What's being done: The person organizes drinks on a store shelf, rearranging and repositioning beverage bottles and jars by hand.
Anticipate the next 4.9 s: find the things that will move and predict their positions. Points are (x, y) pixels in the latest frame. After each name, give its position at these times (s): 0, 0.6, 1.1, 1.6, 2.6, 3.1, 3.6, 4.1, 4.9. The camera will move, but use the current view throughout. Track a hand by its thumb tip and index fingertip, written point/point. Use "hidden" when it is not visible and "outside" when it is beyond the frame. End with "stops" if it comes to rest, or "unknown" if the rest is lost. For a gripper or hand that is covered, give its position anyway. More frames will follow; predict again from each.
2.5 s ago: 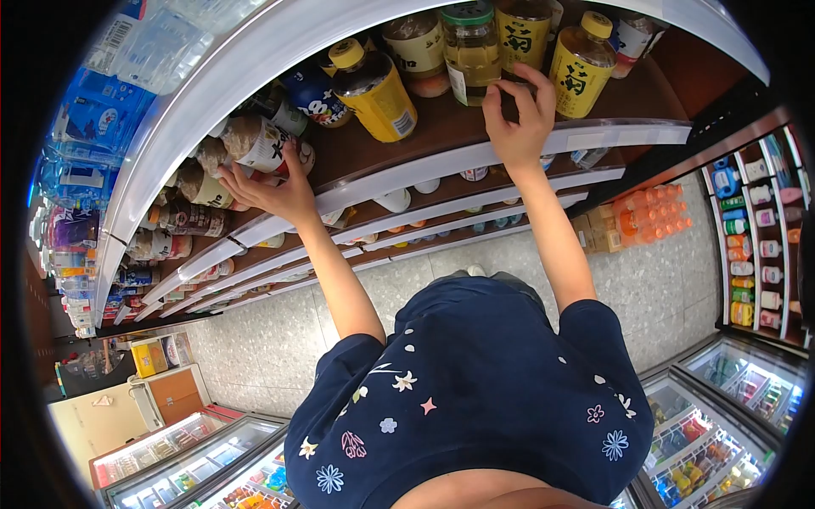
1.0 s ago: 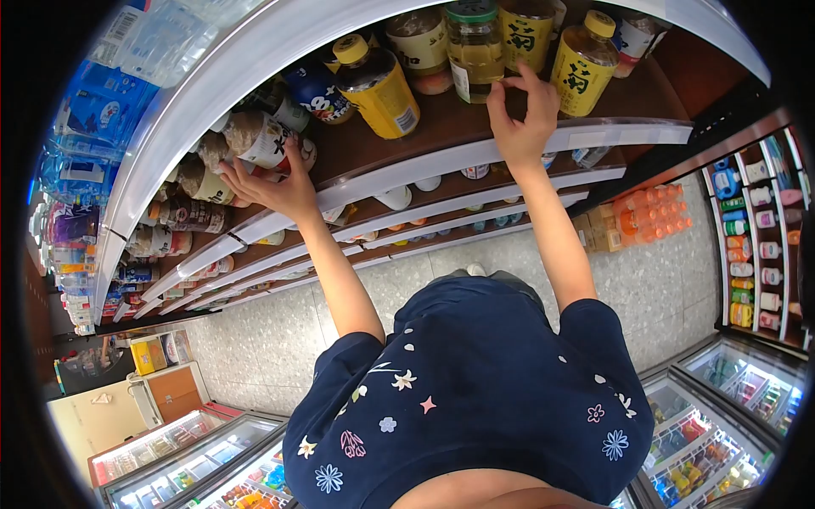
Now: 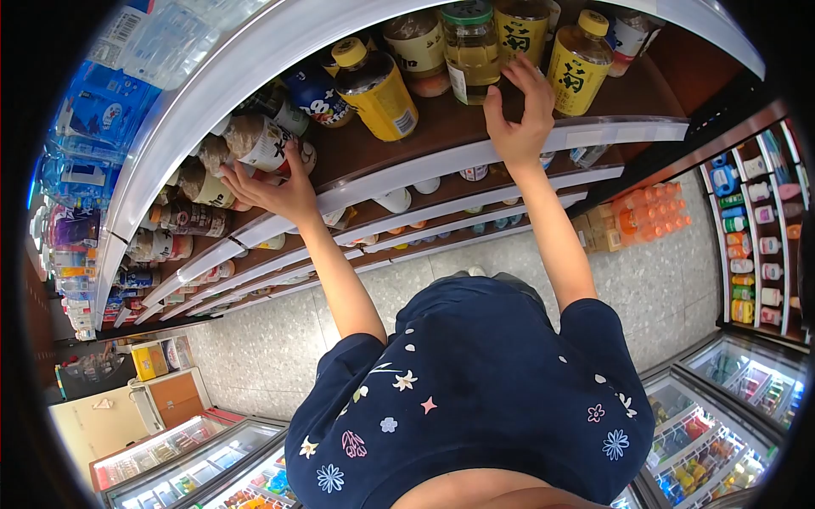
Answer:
right hand: (495, 85)/(512, 65) (496, 86)/(507, 64) (495, 87)/(497, 72) (495, 88)/(506, 68) (498, 89)/(509, 72) (493, 89)/(495, 78) stops

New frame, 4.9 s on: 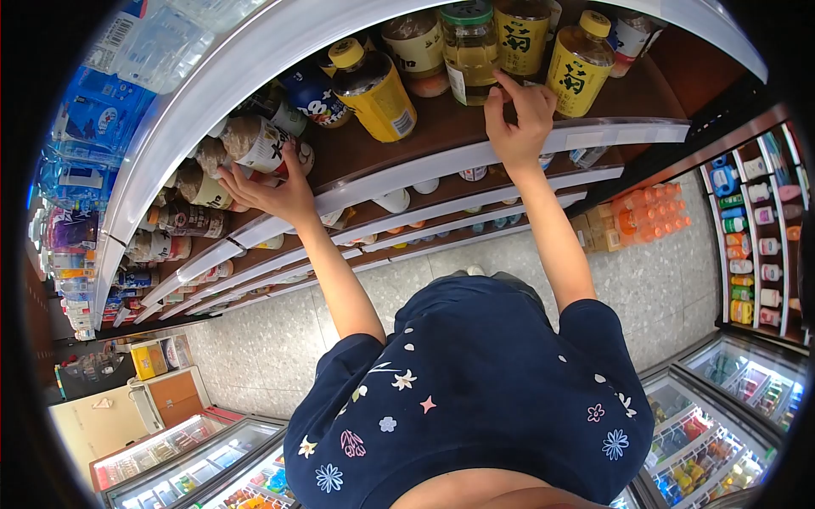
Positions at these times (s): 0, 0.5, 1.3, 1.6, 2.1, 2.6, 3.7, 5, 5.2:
dark tea bottle with yellow label and cap: (376, 93) (376, 93) (376, 93) (376, 93) (376, 93) (376, 93) (369, 93) (340, 79) (310, 103)
blue 28+ coffee bottle: (316, 97) (316, 97) (316, 97) (316, 97) (316, 97) (316, 97) (302, 97) (276, 206) (281, 220)
right hand: (493, 92)/(495, 74) (496, 89)/(494, 74) (492, 91)/(496, 76) (493, 91)/(497, 76) (494, 90)/(496, 77) (493, 90)/(497, 77) (355, 130)/(390, 79) (312, 126)/(340, 104) (291, 98)/(333, 67)

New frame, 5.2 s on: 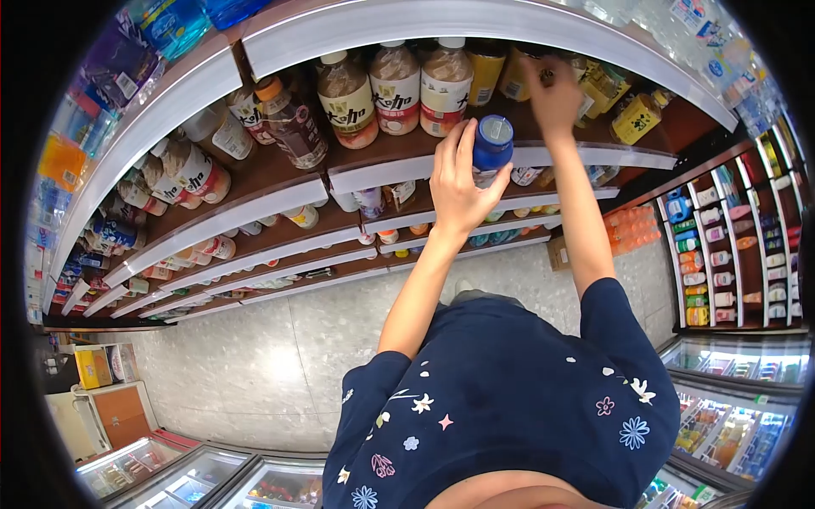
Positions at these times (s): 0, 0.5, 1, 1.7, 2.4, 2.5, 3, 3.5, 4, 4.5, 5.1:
dark tea bottle with yellow label and cap: (518, 74) (527, 83) (581, 106) (583, 102) (508, 91) stops
blue 28+ coffee bottle: (492, 148) (474, 172) (520, 128) (532, 66) (528, 74) stops
milk coffee bottle with cream label: (563, 75) (563, 75) (563, 75) (563, 75) (563, 75) (563, 75) (568, 83) (587, 103) (570, 98) (593, 97) (604, 94)
clear jar of pale tea with green lid: (602, 92) (602, 92) (602, 92) (602, 92) (602, 92) (602, 92) (594, 93) (578, 84) (561, 67) (571, 89) (571, 89)
left hand: (506, 166)/(473, 119) (488, 193)/(452, 150) (535, 155)/(509, 105) (545, 76)/(522, 49) (527, 122)/(522, 99) (544, 126)/(545, 112) (590, 76)/(561, 54) (599, 102)/(570, 56) (578, 132)/(552, 94) (596, 128)/(573, 98) (591, 98)/(584, 74)
right hand: (520, 62)/(543, 60) (516, 81)/(552, 53) (576, 106)/(603, 84) (579, 107)/(601, 76) (592, 93)/(602, 81) (611, 98)/(624, 88) (585, 112)/(601, 96) (576, 112)/(585, 98) (566, 95)/(565, 90) (642, 141)/(641, 136) (631, 128)/(648, 117)

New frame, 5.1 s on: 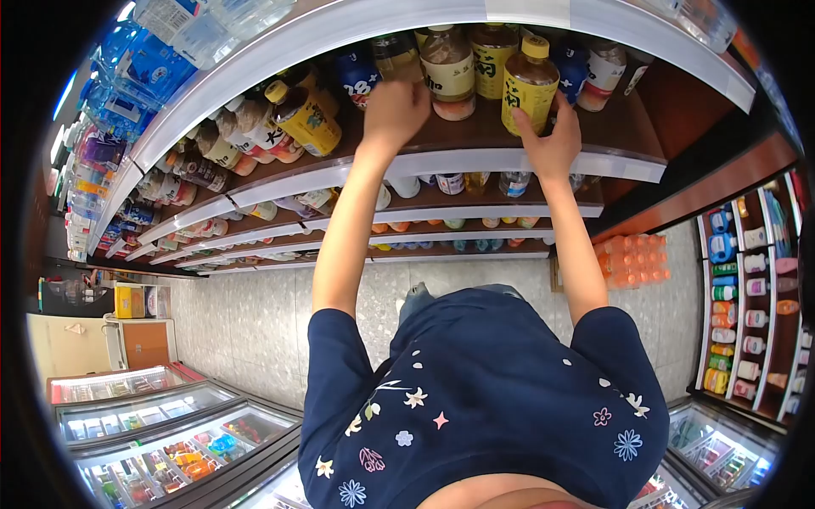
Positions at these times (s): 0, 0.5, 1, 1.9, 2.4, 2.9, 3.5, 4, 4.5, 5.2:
milk coffee bottle with cream label: (450, 74) (450, 74) (450, 74) (451, 74) (460, 76) (457, 76) (450, 55) hidden hidden hidden
yellow chrysanthemum tea bottle: (530, 89) (529, 88) (529, 87) (533, 92) (533, 92) (533, 92) (533, 92) (533, 92) (516, 90) (411, 88)
yellow chrysanthemum tea bottle: hidden hidden hidden hidden (353, 69) (328, 101) (350, 96) (350, 96) (353, 91) (353, 99)
left hand: (425, 86)/(412, 58) (420, 11)/outside (416, 6)/outside (417, 25)/(416, 14) (382, 57)/(332, 41) (336, 87)/(307, 71) (371, 82)/(327, 54) (381, 120)/(347, 97) (380, 131)/(381, 111) (394, 148)/(385, 139)
right hand: (509, 111)/(553, 89) (503, 112)/(553, 89) (502, 112)/(554, 89) (426, 110)/(477, 73) (430, 104)/(486, 77) (447, 106)/(479, 80) (443, 72)/(461, 63) (448, 127)/(457, 115) (493, 109)/(546, 101) (488, 81)/(529, 65)

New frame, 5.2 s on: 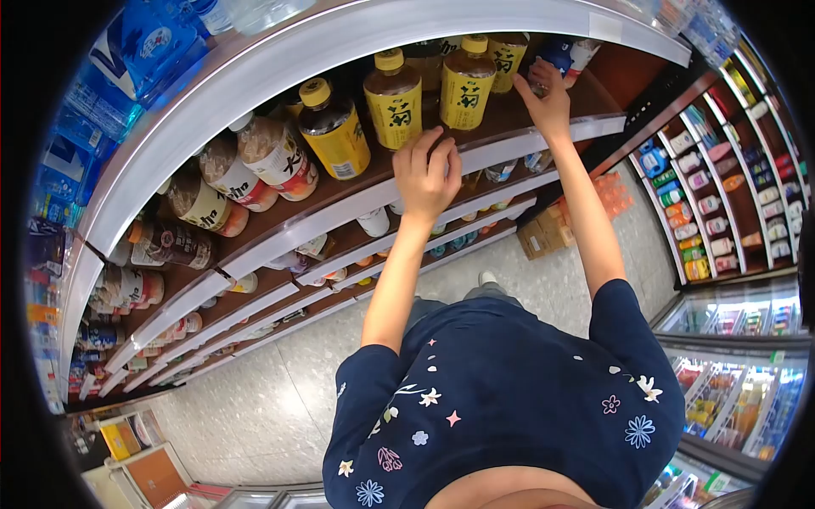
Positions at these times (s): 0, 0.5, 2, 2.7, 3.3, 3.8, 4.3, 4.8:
yellow chrysanthemum tea bottle: (506, 60) (516, 68) (482, 59) stops
blue 28+ coffee bottle: (551, 65) (551, 65) (530, 66) (498, 62) stops
milk coffee bottle with white and red label: (581, 59) (581, 59) (581, 59) (581, 59) (567, 74) (517, 84) (516, 85) (519, 78)
left hand: (451, 149)/(448, 140) (484, 117)/(454, 94) (494, 95)/(469, 86) (492, 98)/(444, 91) (494, 108)/(454, 90) (510, 124)/(484, 97) (529, 126)/(510, 101) (540, 109)/(508, 93)
right hand: (512, 77)/(538, 60) (513, 86)/(530, 56) (543, 84)/(547, 62) (586, 64)/(602, 54) (558, 90)/(569, 71) (536, 96)/(542, 70) (519, 29)/(538, 7) (572, 67)/(576, 39)

